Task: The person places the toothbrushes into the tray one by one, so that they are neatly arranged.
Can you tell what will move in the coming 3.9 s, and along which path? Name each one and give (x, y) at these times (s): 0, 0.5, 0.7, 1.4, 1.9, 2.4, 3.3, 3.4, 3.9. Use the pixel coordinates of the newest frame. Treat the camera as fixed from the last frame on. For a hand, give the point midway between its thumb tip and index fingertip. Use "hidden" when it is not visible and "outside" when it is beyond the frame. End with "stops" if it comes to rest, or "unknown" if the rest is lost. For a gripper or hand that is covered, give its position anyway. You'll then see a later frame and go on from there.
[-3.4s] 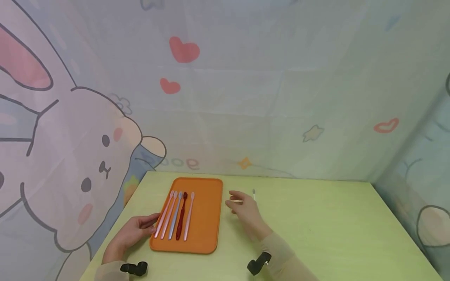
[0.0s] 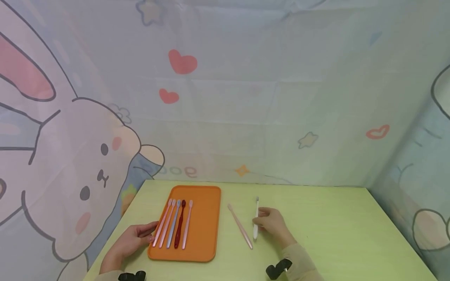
white toothbrush: (257, 219) (249, 216) (246, 214) (233, 214) (225, 218) (218, 221) (202, 225) (201, 224) (196, 224)
right hand: (253, 210) (246, 208) (243, 207) (230, 208) (222, 211) (217, 213) (201, 218) (200, 218) (196, 217)

